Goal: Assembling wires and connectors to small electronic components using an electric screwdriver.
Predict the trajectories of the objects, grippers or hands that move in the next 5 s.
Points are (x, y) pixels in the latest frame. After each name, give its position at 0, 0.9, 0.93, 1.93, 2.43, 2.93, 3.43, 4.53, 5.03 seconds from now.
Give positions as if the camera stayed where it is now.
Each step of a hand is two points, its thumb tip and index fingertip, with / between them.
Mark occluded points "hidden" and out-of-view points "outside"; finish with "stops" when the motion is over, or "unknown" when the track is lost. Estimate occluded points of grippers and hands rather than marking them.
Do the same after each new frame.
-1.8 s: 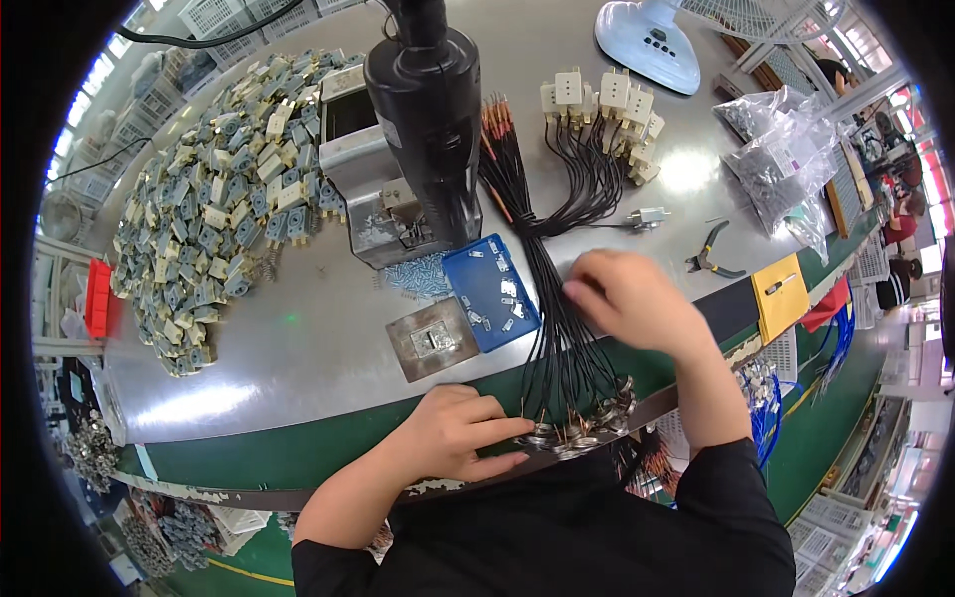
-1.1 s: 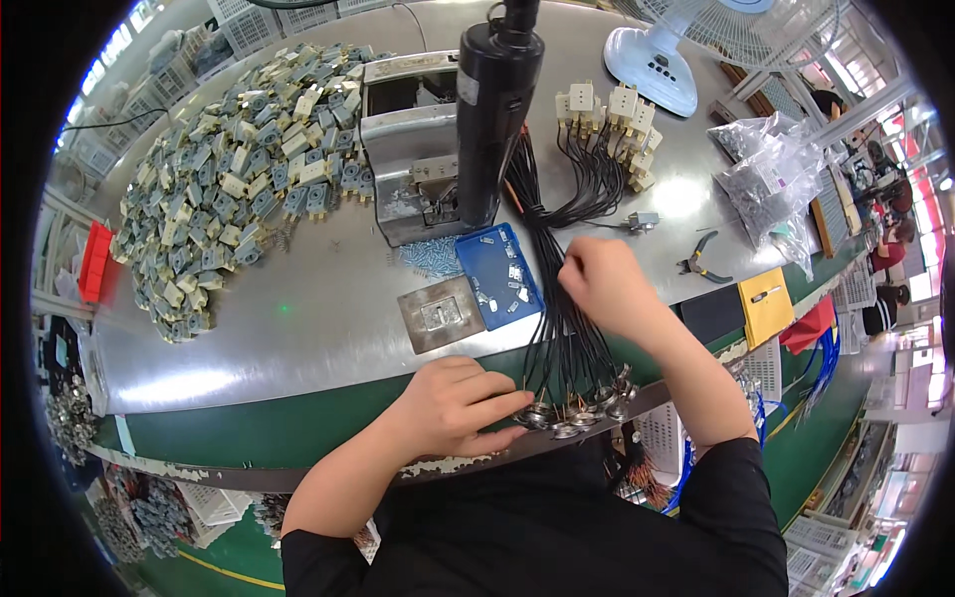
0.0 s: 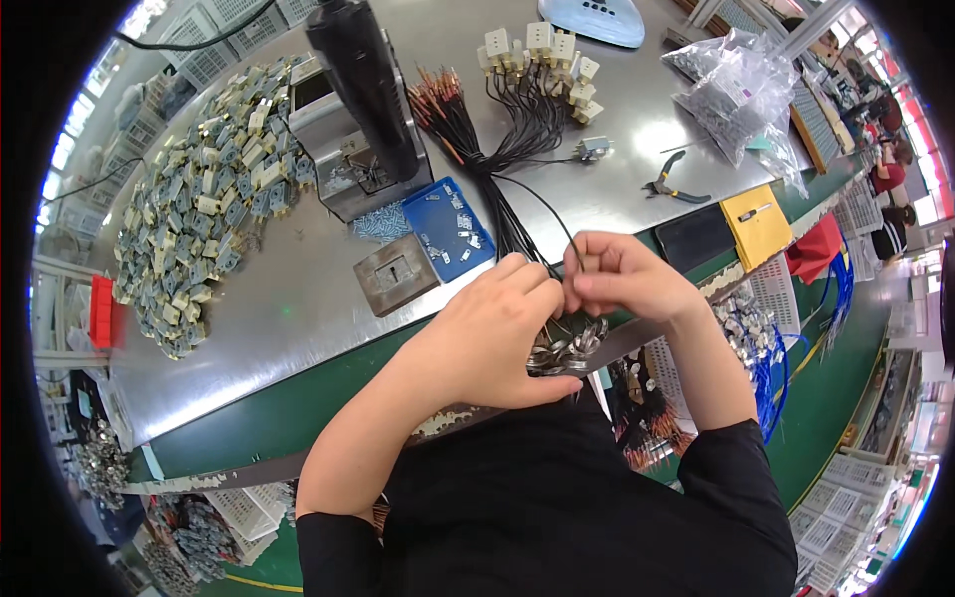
round metal capsule on black wire: (586, 325) (587, 335) (587, 335) (576, 334) (588, 256) (412, 338) (379, 339) (382, 310) (378, 342)
left hand: (566, 380)/(557, 316) (562, 381)/(534, 337) (561, 380)/(532, 337) (517, 372)/(530, 320) (532, 350)/(529, 260) (371, 341)/(396, 320) (362, 351)/(381, 357) (384, 320)/(408, 283) (404, 393)/(385, 338)
right hand: (572, 283)/(569, 280) (556, 291)/(565, 281) (555, 290)/(564, 281) (561, 314)/(559, 287) (630, 206)/(620, 203) (450, 282)/(440, 265) (435, 304)/(422, 303) (402, 296)/(397, 279) (395, 322)/(398, 308)

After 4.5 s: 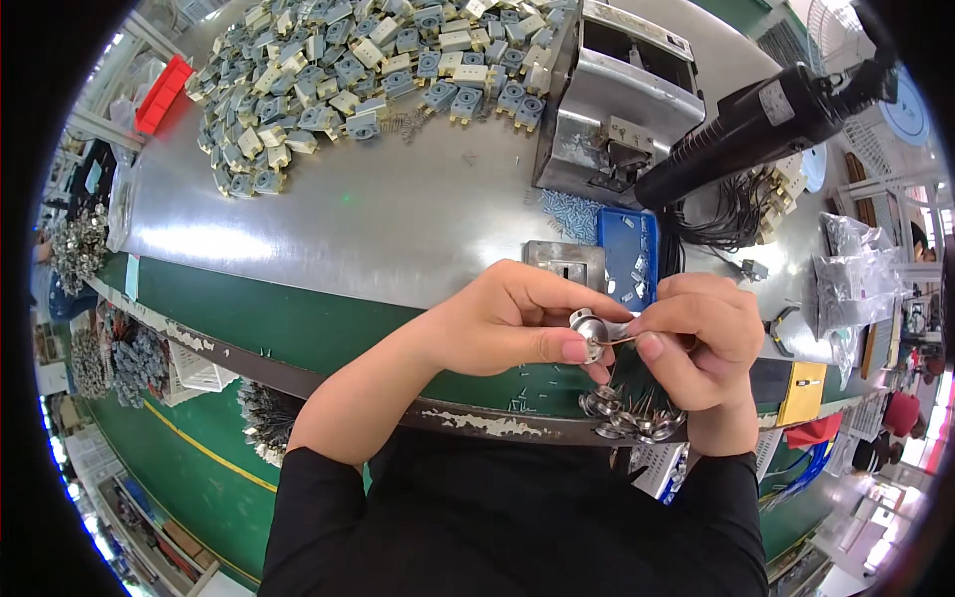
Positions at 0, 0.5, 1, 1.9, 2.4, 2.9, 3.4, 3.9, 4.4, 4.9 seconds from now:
round metal capsule on black wire: (589, 336) (560, 360) (560, 346) (560, 305) (567, 303) (564, 288) (559, 326) (573, 295) (536, 332) (508, 312)
grey and cream switch block: hidden hidden hidden hidden hidden hidden hidden hidden (366, 148) (411, 211)
left hand: (586, 346)/(620, 321) (554, 421)/(557, 353) (560, 357)/(552, 330) (569, 327)/(582, 329) (570, 321)/(578, 296) (566, 294)/(574, 285) (567, 321)/(563, 352) (554, 277)/(565, 305) (367, 163)/(362, 132) (400, 211)/(403, 166)
right hand: (634, 345)/(635, 325) (593, 354)/(618, 351) (589, 341)/(610, 345) (611, 328)/(598, 292) (602, 347)/(579, 292) (609, 308)/(582, 261) (604, 341)/(564, 309) (612, 327)/(583, 261) (642, 271)/(643, 255) (646, 277)/(636, 268)

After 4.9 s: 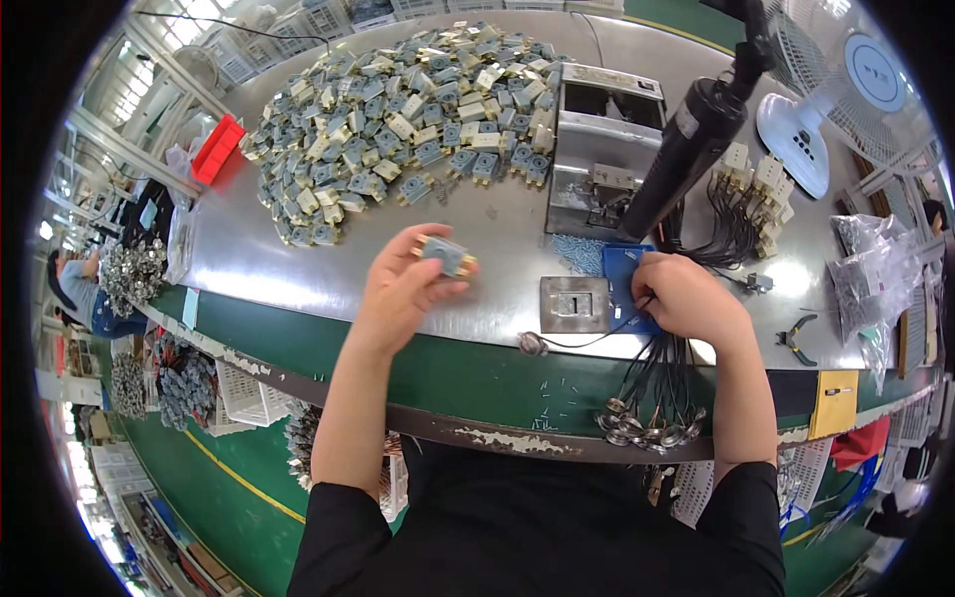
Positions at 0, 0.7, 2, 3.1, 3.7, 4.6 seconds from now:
round metal capsule on black wire: (533, 343) (625, 308) (623, 354) (597, 258) (576, 301) (578, 307)
grey and cream switch block: (445, 257) (549, 278) (577, 305) (577, 305) (564, 305) (567, 311)
left hand: (435, 257)/(436, 221) (553, 300)/(554, 262) (545, 261)/(549, 251) (577, 313)/(581, 298) (575, 317)/(576, 283) (581, 325)/(582, 295)
right hand: (654, 303)/(644, 296) (662, 302)/(653, 287) (656, 342)/(637, 330) (633, 279)/(622, 273) (610, 299)/(604, 295) (618, 311)/(603, 298)

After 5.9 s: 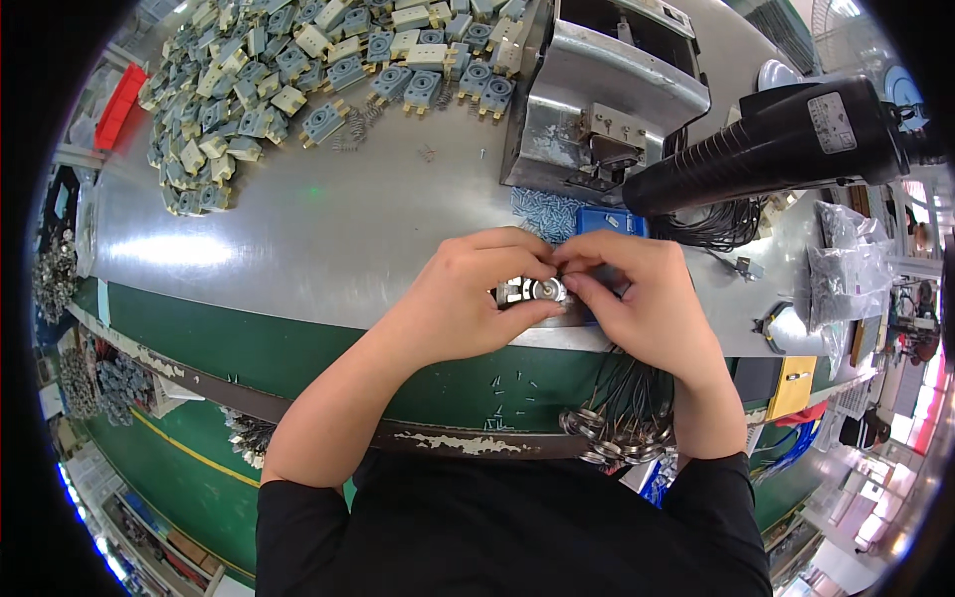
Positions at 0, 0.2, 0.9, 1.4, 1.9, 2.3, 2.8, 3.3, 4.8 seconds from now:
black electric screwdriver: (764, 149) (764, 149) (764, 149) (765, 156) (795, 78) (767, 58) (752, 48) (742, 46) (751, 59)
right hand: (575, 281)/(566, 259) (577, 267)/(565, 253) (579, 276)/(581, 259) (881, 214)/(787, 85) (902, 154)/outside (874, 110)/outside (857, 83)/outside (854, 74)/outside (861, 120)/(696, 5)

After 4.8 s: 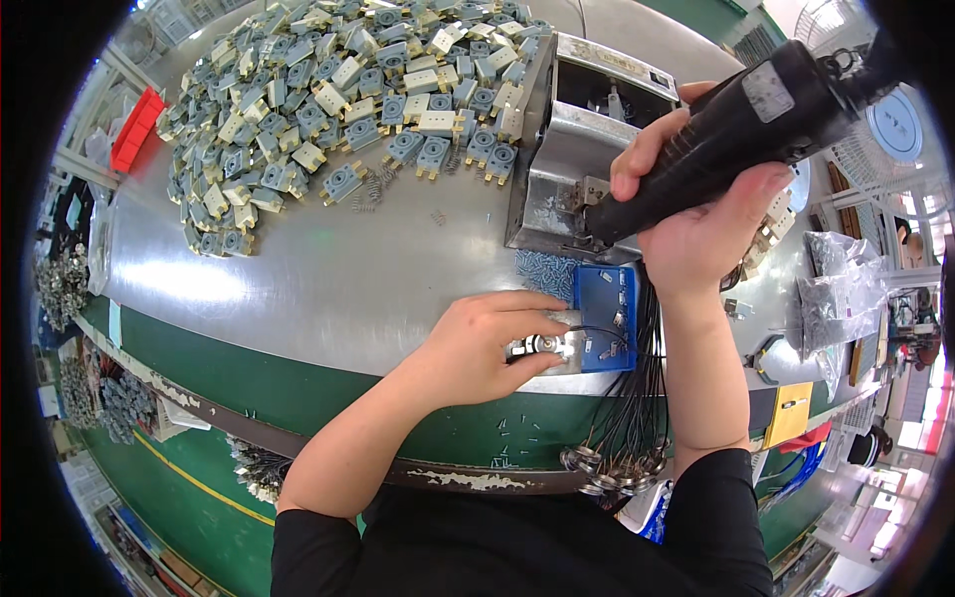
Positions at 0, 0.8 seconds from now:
black electric screwdriver: (719, 142) (727, 213)
right hand: (814, 189)/(677, 83) (841, 262)/(664, 107)

